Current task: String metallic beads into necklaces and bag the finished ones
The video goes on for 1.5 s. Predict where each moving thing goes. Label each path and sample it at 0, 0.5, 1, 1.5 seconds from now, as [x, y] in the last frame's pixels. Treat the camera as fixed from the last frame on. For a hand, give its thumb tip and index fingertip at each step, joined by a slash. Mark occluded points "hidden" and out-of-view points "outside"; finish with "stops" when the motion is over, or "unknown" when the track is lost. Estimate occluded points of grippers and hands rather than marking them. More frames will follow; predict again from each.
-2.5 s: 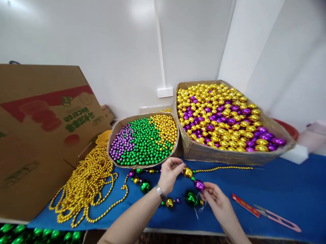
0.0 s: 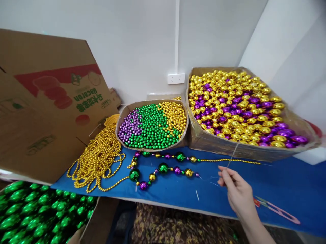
long beading needle with thread: [232, 156] [187, 171] [177, 181] [180, 183]
large green metallic bead: hidden [114, 169] [158, 161] [167, 171]
right hand: [223, 171]/[219, 167] [195, 191]/[190, 182] [192, 199]/[185, 191] [191, 195]/[184, 189]

